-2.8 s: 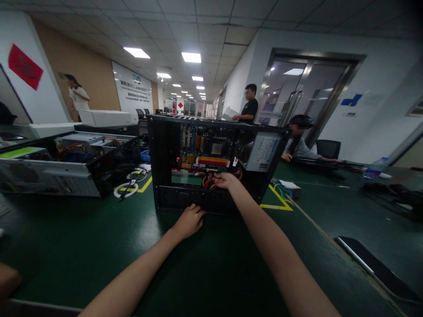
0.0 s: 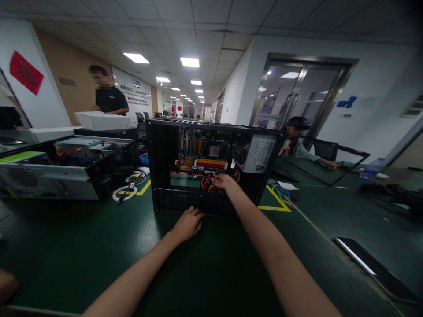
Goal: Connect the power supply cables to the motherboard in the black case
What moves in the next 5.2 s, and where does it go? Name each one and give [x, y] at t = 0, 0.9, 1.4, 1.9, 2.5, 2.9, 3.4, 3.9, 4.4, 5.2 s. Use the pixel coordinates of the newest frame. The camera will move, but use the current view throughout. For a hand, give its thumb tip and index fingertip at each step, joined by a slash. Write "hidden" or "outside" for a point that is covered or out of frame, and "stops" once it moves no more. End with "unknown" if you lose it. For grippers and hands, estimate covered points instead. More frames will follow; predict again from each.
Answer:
red, yellow and black power cable bundle: [208, 182] [209, 182] [209, 182] [209, 182] [209, 180] [210, 181] [218, 185] [218, 185] [218, 185] [212, 183]
right hand: [215, 176]/[215, 174] [214, 177]/[215, 175] [214, 175]/[214, 176] [212, 176]/[213, 177] [207, 191]/[209, 191] [207, 185]/[208, 187] [211, 224]/[211, 228] [213, 234]/[212, 235] [209, 204]/[209, 207] [204, 196]/[204, 196]

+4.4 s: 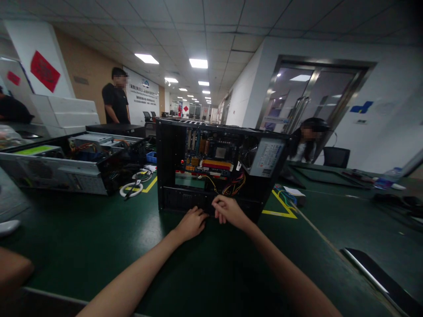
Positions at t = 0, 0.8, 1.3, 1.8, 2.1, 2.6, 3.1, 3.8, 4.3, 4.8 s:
red, yellow and black power cable bundle: [223, 187] [216, 184] [216, 184] [216, 184] [214, 183] stops
right hand: [213, 205]/[213, 207] [208, 196]/[208, 196] [208, 197]/[208, 199] [208, 195]/[208, 196] [208, 193]/[209, 193] [211, 182]/[214, 182] [218, 181]/[218, 180] [218, 179]/[218, 178] stops

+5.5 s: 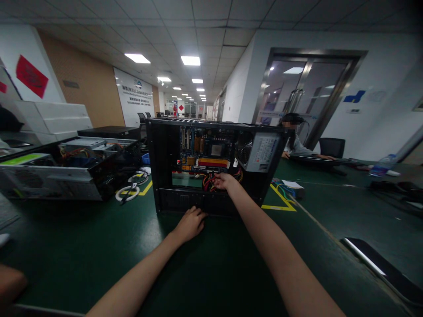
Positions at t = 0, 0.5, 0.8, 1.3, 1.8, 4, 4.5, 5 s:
red, yellow and black power cable bundle: [210, 180] [210, 181] [212, 182] [217, 183] [220, 183] [213, 182] hidden hidden
right hand: [215, 175]/[215, 176] [215, 176]/[215, 176] [213, 178]/[212, 177] [215, 175]/[213, 174] [207, 233]/[202, 234] [207, 195]/[207, 195] unknown

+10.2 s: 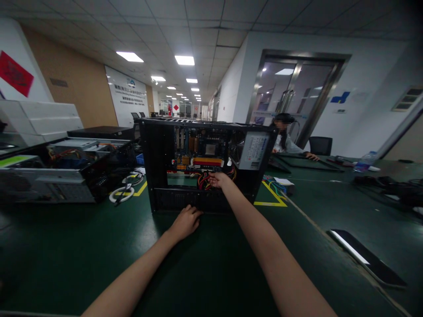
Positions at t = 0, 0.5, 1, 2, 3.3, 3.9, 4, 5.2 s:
red, yellow and black power cable bundle: [205, 180] [205, 181] [210, 181] [215, 182] [207, 180] stops
right hand: [209, 174]/[210, 175] [210, 174]/[210, 175] [212, 175]/[211, 174] [210, 257]/[207, 257] [201, 190]/[203, 192] [201, 196]/[199, 196] [202, 196]/[199, 195] [210, 179]/[209, 177]

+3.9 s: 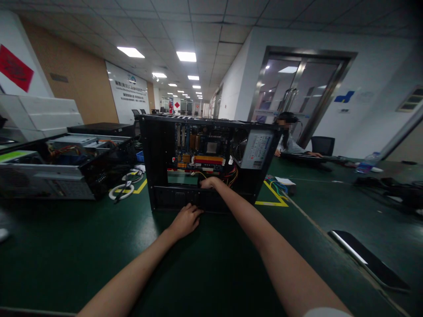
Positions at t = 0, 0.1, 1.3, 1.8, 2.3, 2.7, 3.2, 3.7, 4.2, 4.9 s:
right hand: [201, 194]/[199, 194] [202, 194]/[199, 193] [210, 178]/[210, 175] [211, 175]/[211, 173] stops

